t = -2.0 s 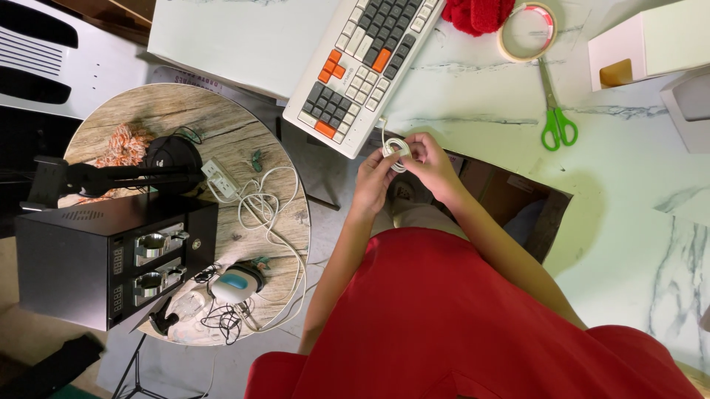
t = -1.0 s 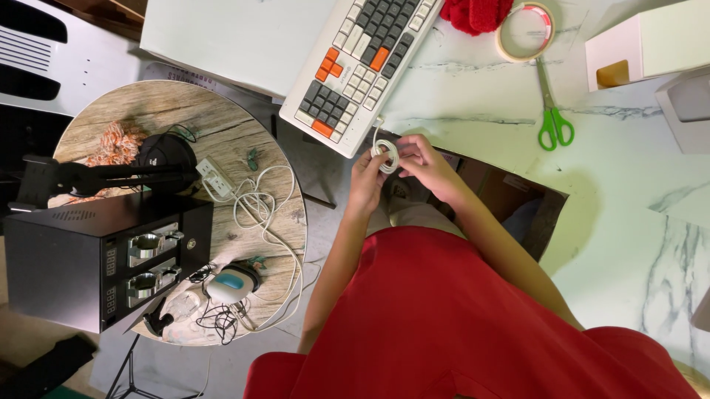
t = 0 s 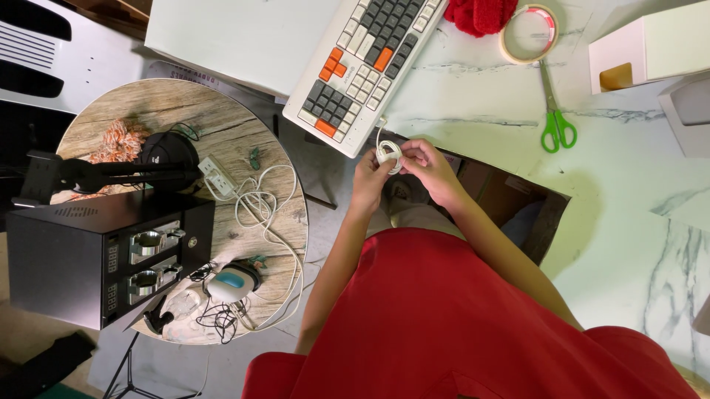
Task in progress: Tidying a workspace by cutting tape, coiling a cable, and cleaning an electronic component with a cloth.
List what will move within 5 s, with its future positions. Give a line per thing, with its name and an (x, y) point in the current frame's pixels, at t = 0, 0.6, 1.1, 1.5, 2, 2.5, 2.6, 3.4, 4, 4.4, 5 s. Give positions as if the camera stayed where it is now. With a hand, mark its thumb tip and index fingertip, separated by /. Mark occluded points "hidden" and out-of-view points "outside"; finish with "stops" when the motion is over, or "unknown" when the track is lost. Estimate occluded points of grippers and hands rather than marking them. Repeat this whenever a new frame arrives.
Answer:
coiled white keyboard cable: (388, 156) (391, 158) (392, 163) (394, 166) (398, 165) (401, 148) (402, 148) (400, 148) (401, 150) (404, 151) (397, 148)
right hand: (403, 160)/(401, 150) (411, 155)/(400, 155) (404, 161)/(397, 164) (406, 167)/(401, 170) (405, 167)/(403, 175) (412, 158)/(418, 154) (413, 160)/(419, 153) (410, 161)/(412, 151) stops

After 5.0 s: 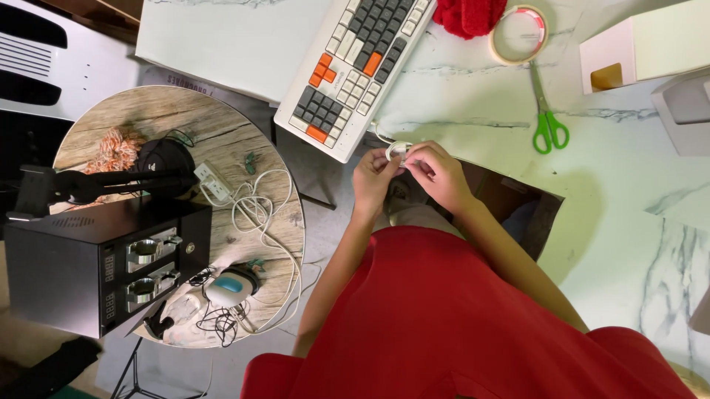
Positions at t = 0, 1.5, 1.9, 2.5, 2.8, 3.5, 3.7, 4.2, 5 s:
left hand: (397, 157)/(394, 151) (394, 160)/(391, 150) (394, 162)/(389, 152) (397, 161)/(397, 152) (399, 162)/(403, 159) (392, 160)/(396, 152) (393, 164)/(398, 152) (396, 155)/(406, 154) (403, 160)/(407, 156)
right hand: (408, 165)/(413, 161) (403, 157)/(405, 152) (401, 159)/(413, 134) (410, 147)/(406, 146) (410, 149)/(406, 146) (405, 178)/(397, 152) (410, 159)/(408, 152) (415, 145)/(407, 148) (410, 154)/(414, 151)

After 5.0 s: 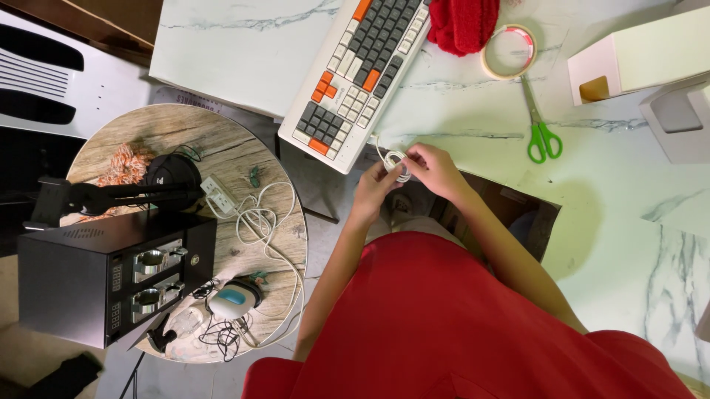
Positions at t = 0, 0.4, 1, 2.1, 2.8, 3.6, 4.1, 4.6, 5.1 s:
white keyboard with grey and orange keys: (361, 70) (361, 70) (367, 39) outside outside outside outside outside outside
coiled white keyboard cable: (397, 165) (379, 158) (368, 141) (246, 42) outside outside outside outside outside
left hand: (398, 167)/(402, 163) (384, 174)/(378, 165) (333, 153)/(341, 148) (218, 35)/(211, 34) outside outside outside outside outside
right hand: (405, 161)/(408, 158) (402, 164)/(407, 158) (387, 101)/(374, 102) (343, 20)/(337, 21) outside outside outside outside outside

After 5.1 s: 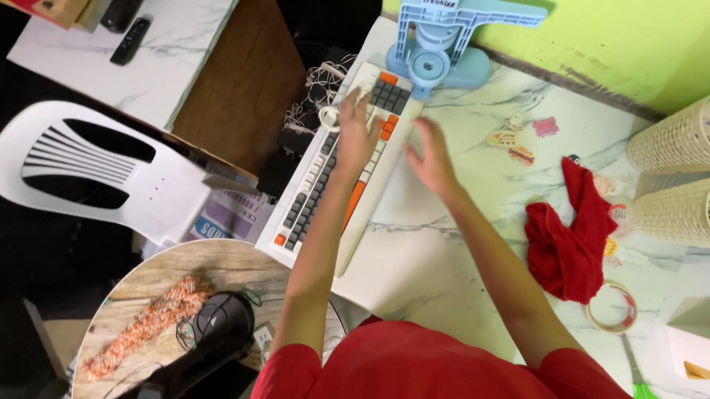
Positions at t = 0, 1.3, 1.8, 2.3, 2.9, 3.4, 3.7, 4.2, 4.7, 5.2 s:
white keyboard with grey and orange keys: (339, 168) (348, 188) (347, 193) (340, 195) (326, 294) stops
red cloth: (569, 241) (569, 241) (569, 241) (569, 241) (569, 241) (542, 253) (509, 274) (457, 301) (373, 398) outside
left hand: (378, 119)/(367, 94) (413, 130)/(372, 89) (408, 159)/(379, 103) (410, 170)/(385, 113) (426, 278)/(426, 246) (528, 361)/(525, 327) (553, 350)/(564, 332) (521, 370)/(516, 356) outside outside
right hand: (407, 147)/(414, 120) (423, 124)/(441, 99) (420, 100)/(429, 86) (412, 121)/(432, 97) (428, 266)/(435, 242) (563, 335)/(565, 326) (575, 395)/outside outside outside outside

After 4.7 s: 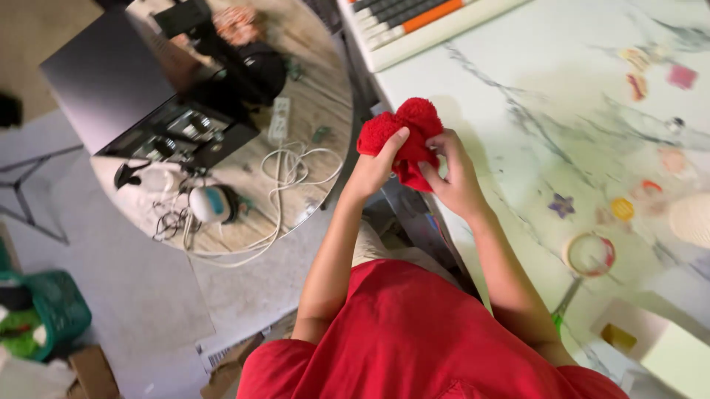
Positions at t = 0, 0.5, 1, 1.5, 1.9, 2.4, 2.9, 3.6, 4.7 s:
red cloth: (404, 140) (320, 165) (324, 114) (347, 117) (348, 109) (356, 106) (317, 134) (227, 241) (162, 238)
left hand: (402, 129)/(404, 140) (338, 179)/(338, 160) (326, 128)/(323, 120) (360, 165)/(357, 152) (341, 182)/(337, 160) (343, 161)/(343, 152) (310, 154)/(289, 118) (171, 259)/(178, 236) (121, 247)/(133, 229)
right hand: (426, 160)/(433, 140) (341, 158)/(337, 147) (323, 104)/(326, 84) (350, 144)/(349, 126) (354, 183)/(350, 166) (355, 124)/(357, 107) (315, 118)/(306, 106) (230, 232)/(230, 234) (157, 225)/(158, 228)

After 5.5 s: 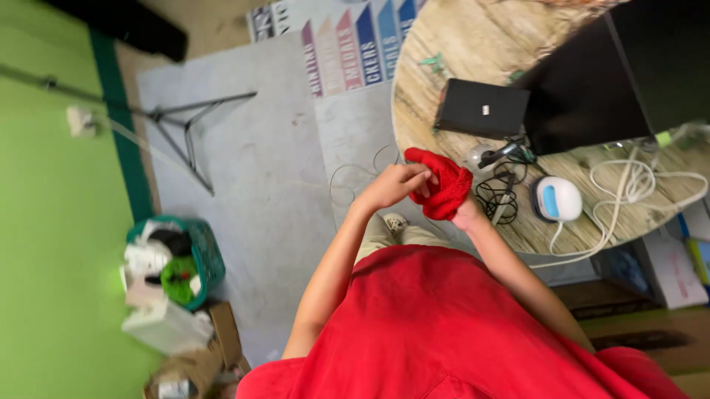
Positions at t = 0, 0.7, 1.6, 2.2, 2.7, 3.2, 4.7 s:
red cloth: (440, 183) (433, 186) (474, 121) (457, 122) (473, 151) (480, 185) (438, 107)
small flat black box: (483, 109) (464, 109) (457, 88) (442, 87) (468, 95) (470, 104) (417, 85)
left hand: (427, 175)/(433, 182) (435, 139)/(425, 89) (444, 129)/(442, 83) (435, 129)/(431, 88) (430, 132)/(433, 84) (431, 144)/(440, 88) (415, 105)/(397, 95)
right hand: (445, 182)/(433, 183) (423, 193)/(439, 182) (462, 94)/(484, 86) (433, 118)/(447, 101) (495, 133)/(491, 131) (492, 183)/(502, 178) (422, 98)/(440, 82)

